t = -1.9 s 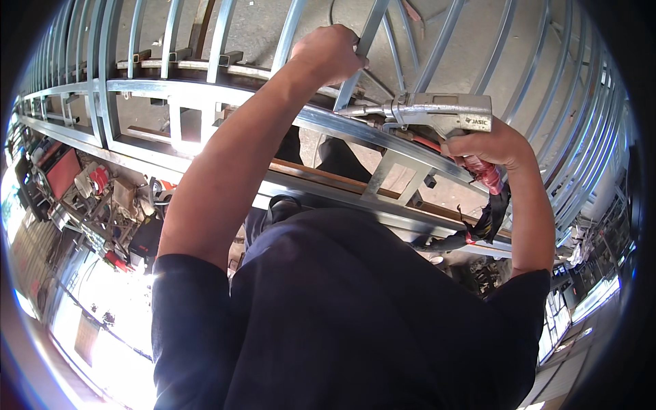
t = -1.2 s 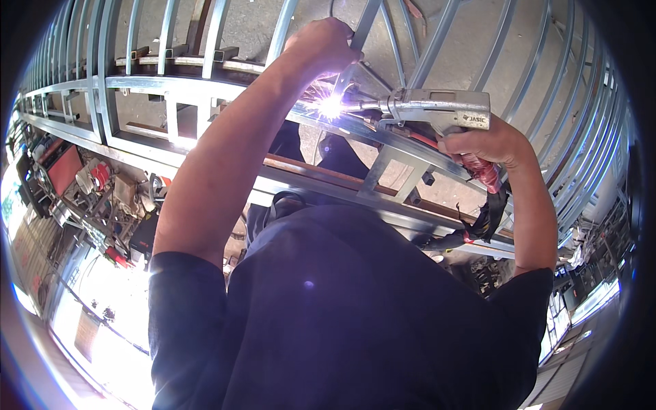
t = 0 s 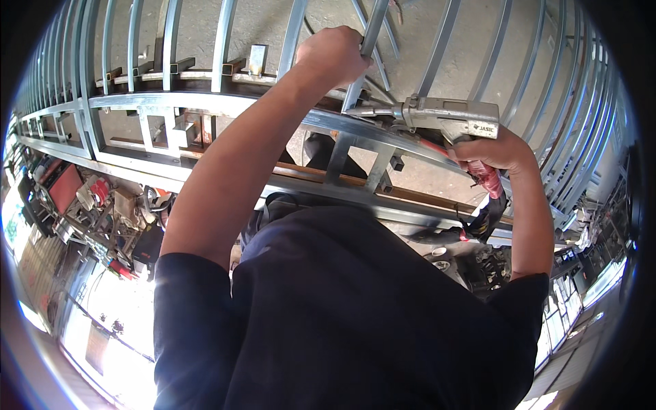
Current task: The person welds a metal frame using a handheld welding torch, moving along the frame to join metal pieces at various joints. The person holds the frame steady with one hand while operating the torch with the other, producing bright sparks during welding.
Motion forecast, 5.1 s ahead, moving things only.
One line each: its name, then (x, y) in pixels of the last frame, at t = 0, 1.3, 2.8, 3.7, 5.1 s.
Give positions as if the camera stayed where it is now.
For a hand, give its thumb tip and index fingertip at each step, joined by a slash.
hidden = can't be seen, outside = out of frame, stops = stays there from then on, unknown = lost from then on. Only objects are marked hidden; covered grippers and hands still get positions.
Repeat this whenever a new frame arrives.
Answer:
silver handheld welding torch: (451, 117) (446, 116) (454, 196) (540, 355) (484, 120)
left hand: (367, 63)/(351, 51) (359, 62)/(346, 52) (296, 196)/(291, 182) (355, 251)/(352, 236) (406, 89)/(394, 78)
right hand: (455, 156)/(447, 142) (451, 153)/(437, 131) (431, 221)/(435, 208) (518, 346)/(528, 337) (490, 154)/(474, 130)

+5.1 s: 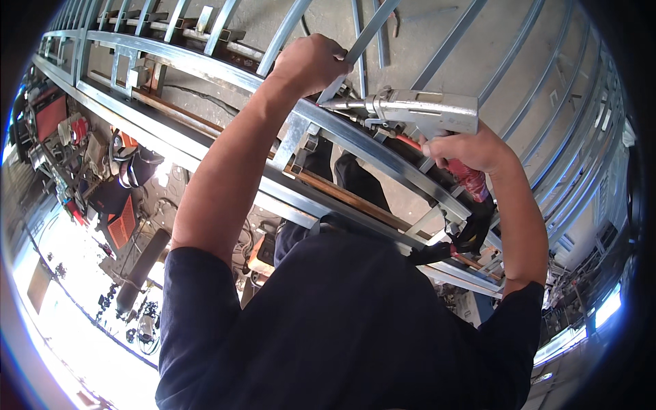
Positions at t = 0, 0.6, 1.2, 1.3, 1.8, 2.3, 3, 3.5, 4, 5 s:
silver handheld welding torch: (428, 111) (428, 112) (429, 114) (429, 115) (434, 119) (472, 149) (473, 160) (470, 155) (467, 156) (471, 161)
left hand: (347, 68)/(341, 58) (351, 68)/(345, 59) (349, 67)/(346, 59) (350, 65)/(346, 58) (350, 65)/(347, 57) (375, 49)/(367, 38) (407, 98)/(397, 81) (426, 84)/(401, 78) (418, 88)/(402, 82) (420, 88)/(404, 80)
right hand: (427, 149)/(416, 123) (426, 151)/(416, 129) (425, 153)/(415, 127) (426, 154)/(416, 129) (430, 158)/(421, 137) (467, 186)/(458, 164) (466, 194)/(457, 169) (463, 189)/(453, 166) (462, 190)/(451, 165) (465, 194)/(456, 174)

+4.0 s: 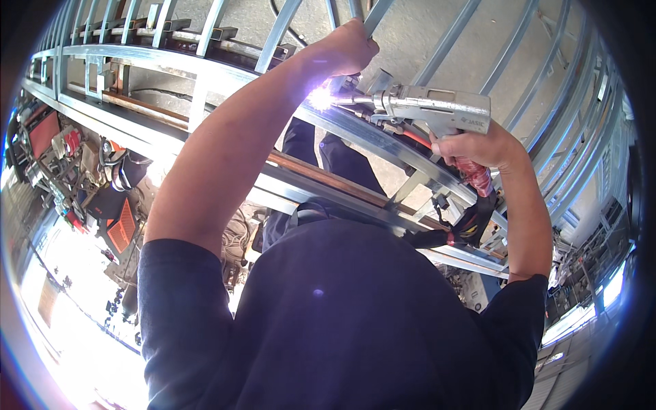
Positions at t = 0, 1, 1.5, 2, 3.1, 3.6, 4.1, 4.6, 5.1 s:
silver handheld welding torch: (439, 109) (446, 115) (485, 131) (417, 180) (304, 180) (258, 168) (233, 148) stops
left hand: (376, 43)/(360, 41) (377, 43)/(362, 39) outside (245, 113)/(231, 85) (259, 112)/(221, 82) (256, 114)/(227, 79) (256, 118)/(238, 83) stops
right hand: (437, 148)/(423, 123) (442, 154)/(431, 133) (472, 175)/(460, 144) (405, 222)/(404, 156) (285, 209)/(303, 148) (262, 198)/(257, 145) (241, 167)/(225, 122) (237, 164)/(225, 125) (236, 163)/(230, 123)

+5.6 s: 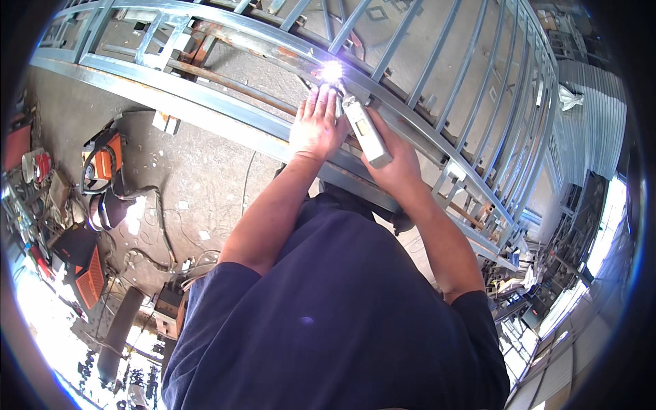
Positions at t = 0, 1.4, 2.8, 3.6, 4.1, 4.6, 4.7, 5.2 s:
silver handheld welding torch: (366, 131) (388, 152) (380, 124) (370, 122) (375, 124) (398, 134) (404, 137) (403, 141)
right hand: (365, 147)/(371, 108) (385, 174)/(396, 132) (385, 152)/(377, 146) (376, 149)/(369, 148) (380, 150)/(372, 148) (402, 161)/(395, 155) (411, 165)/(402, 157) (409, 168)/(403, 163)

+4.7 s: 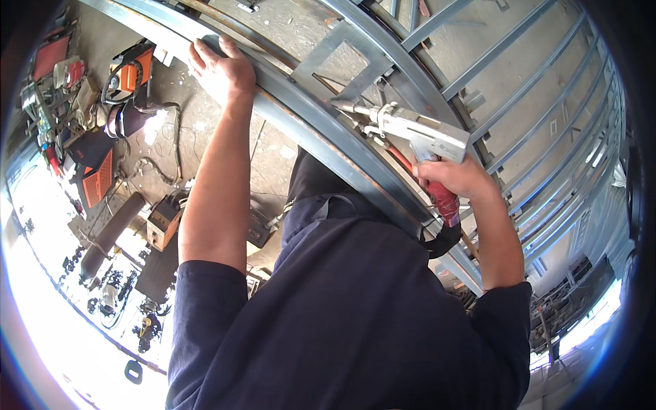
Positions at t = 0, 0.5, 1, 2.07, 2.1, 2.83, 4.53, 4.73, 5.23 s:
silver handheld welding torch: (422, 132) (421, 136) (422, 137) (442, 154) (450, 159) (484, 399) hidden (580, 249) (530, 175)
left hand: (228, 37)/(195, 41) (227, 36)/(195, 39) (227, 36)/(195, 40) (228, 35)/(196, 38) (228, 36)/(196, 39) (326, 209)/(341, 193) (439, 244)/(444, 232) (471, 153)/(465, 140) (482, 105)/(467, 93)
right hand: (416, 170)/(411, 155) (415, 172)/(411, 162) (415, 174)/(411, 162) (435, 191)/(427, 172) (441, 195)/(434, 175) (472, 405)/(498, 391) unknown

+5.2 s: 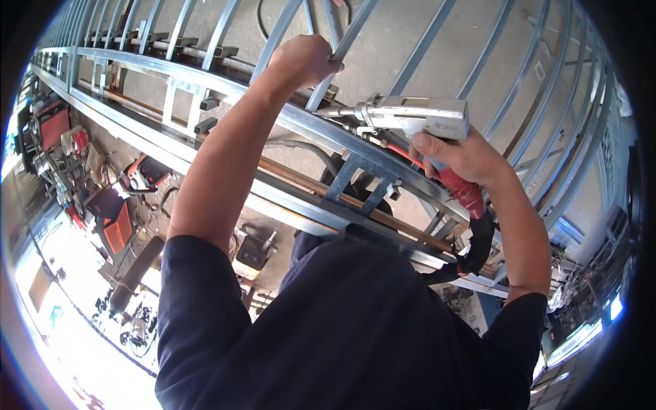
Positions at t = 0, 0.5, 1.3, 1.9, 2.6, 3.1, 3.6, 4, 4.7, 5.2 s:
silver handheld welding torch: (420, 116) (410, 110) (406, 110) (411, 114) (461, 142) (454, 147) (454, 148) (456, 150) (462, 156) (488, 187)
left hand: (341, 67)/(324, 65) (341, 69)/(324, 66) (340, 68)/(323, 65) (339, 68)/(324, 62) (389, 71)/(371, 65) (398, 90)/(378, 80) (397, 89)/(378, 80) (397, 90)/(377, 79) (396, 88)/(376, 78) (442, 121)/(423, 109)
right hand: (411, 140)/(408, 136) (405, 131)/(395, 124) (397, 133)/(390, 123) (402, 137)/(400, 136) (460, 167)/(449, 157) (450, 172)/(441, 163) (448, 173)/(437, 158) (450, 176)/(440, 159) (458, 181)/(450, 169) (485, 210)/(475, 197)

